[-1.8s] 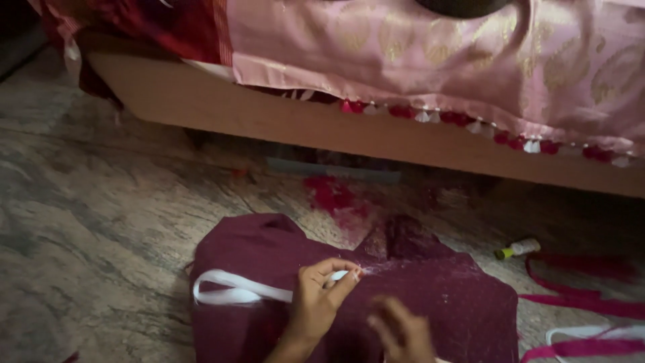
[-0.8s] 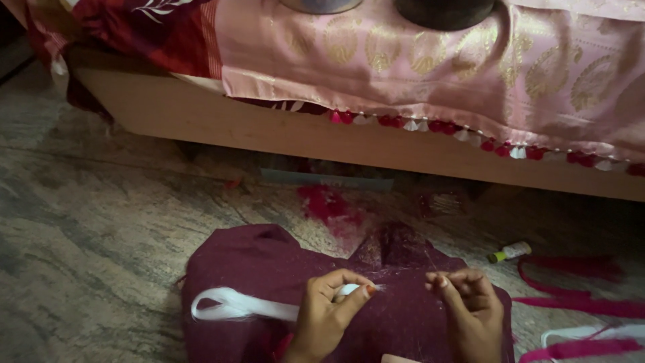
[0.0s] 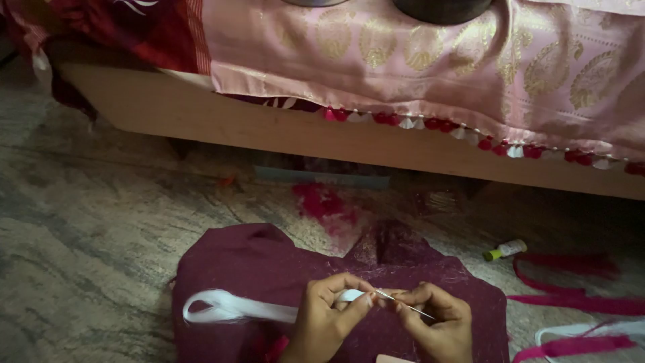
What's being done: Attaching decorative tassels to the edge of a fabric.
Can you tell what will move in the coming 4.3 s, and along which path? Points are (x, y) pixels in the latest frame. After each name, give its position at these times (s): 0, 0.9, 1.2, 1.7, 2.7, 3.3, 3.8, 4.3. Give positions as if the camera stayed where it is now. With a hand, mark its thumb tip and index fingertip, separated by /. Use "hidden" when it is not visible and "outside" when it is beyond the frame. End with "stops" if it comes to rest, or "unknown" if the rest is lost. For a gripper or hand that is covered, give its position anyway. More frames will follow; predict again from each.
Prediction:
long white thread bundle: (264, 311) (270, 317) (271, 317) (272, 320) (276, 325) (277, 325) (283, 319) (298, 314)
thin metal needle: (405, 306) (384, 292) hidden hidden hidden hidden hidden hidden
left hand: (369, 298)/(376, 297) (365, 282)/(371, 287) (366, 279)/(374, 285) (375, 284)/(376, 289) (391, 306)/(394, 292) (383, 290)/(386, 296) (408, 307)/(403, 293) (430, 314)/(425, 299)
right hand: (399, 307)/(397, 303) (389, 302)/(389, 303) (385, 304)/(382, 297) (391, 288)/(389, 283) (403, 298)/(395, 300) (402, 301)/(392, 296) (405, 294)/(398, 295) (429, 304)/(426, 303)

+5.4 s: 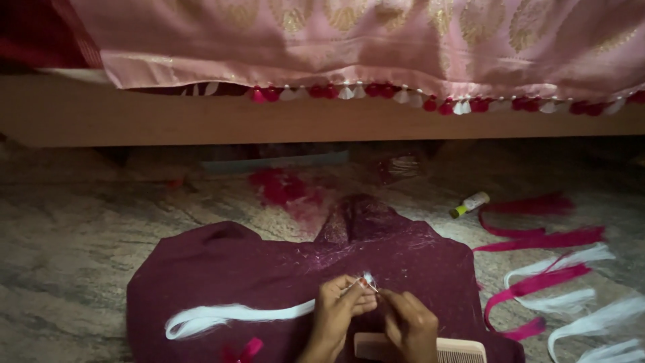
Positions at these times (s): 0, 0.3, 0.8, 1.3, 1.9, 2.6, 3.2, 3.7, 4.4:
long white thread bundle: (268, 315) (274, 313) (260, 309) (259, 310) (324, 272) (307, 288) (408, 302) (497, 237) (427, 283)
thin metal needle: (375, 289) (380, 285) (364, 294) (366, 293) (392, 262) hidden hidden hidden hidden
peach plastic comb: (420, 350) (420, 350) (420, 350) (420, 350) (420, 350) (420, 350) (420, 350) (451, 309) (499, 245)
left hand: (362, 281)/(369, 286) (353, 293)/(358, 294) (340, 275)/(329, 265) (350, 292)/(345, 294) (318, 337)/(313, 337) (410, 261)/(419, 244) (508, 250)/(510, 243) (473, 258)/(480, 257) (382, 309)/(391, 309)
right hand: (386, 299)/(383, 289) (387, 291)/(383, 286) (373, 303)/(369, 297) (375, 296)/(371, 290) (402, 270)/(401, 265) (425, 253)/(429, 247) (484, 326)/(486, 308) unknown

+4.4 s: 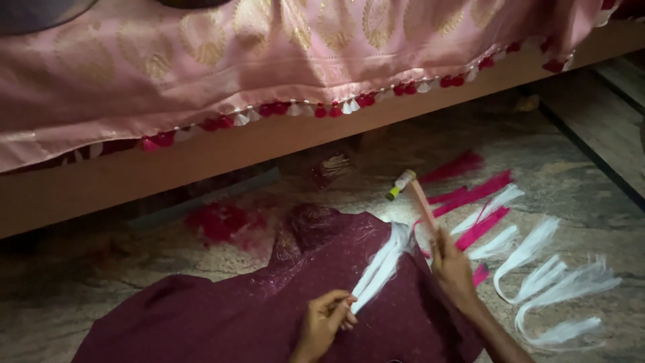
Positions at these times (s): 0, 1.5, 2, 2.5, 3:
long white thread bundle: (381, 267) (375, 277) (381, 276) (364, 284) (368, 279)
peach plastic comb: (426, 214) (397, 224) (418, 214) (357, 263) (404, 214)
left hand: (348, 306)/(356, 303) (346, 302)/(353, 299) (336, 301)/(343, 296) (327, 305)/(325, 295) (323, 308)/(321, 299)
right hand: (410, 259)/(401, 249) (406, 255)/(404, 251) (414, 250)/(408, 244) (412, 268)/(403, 258) (421, 241)/(412, 231)

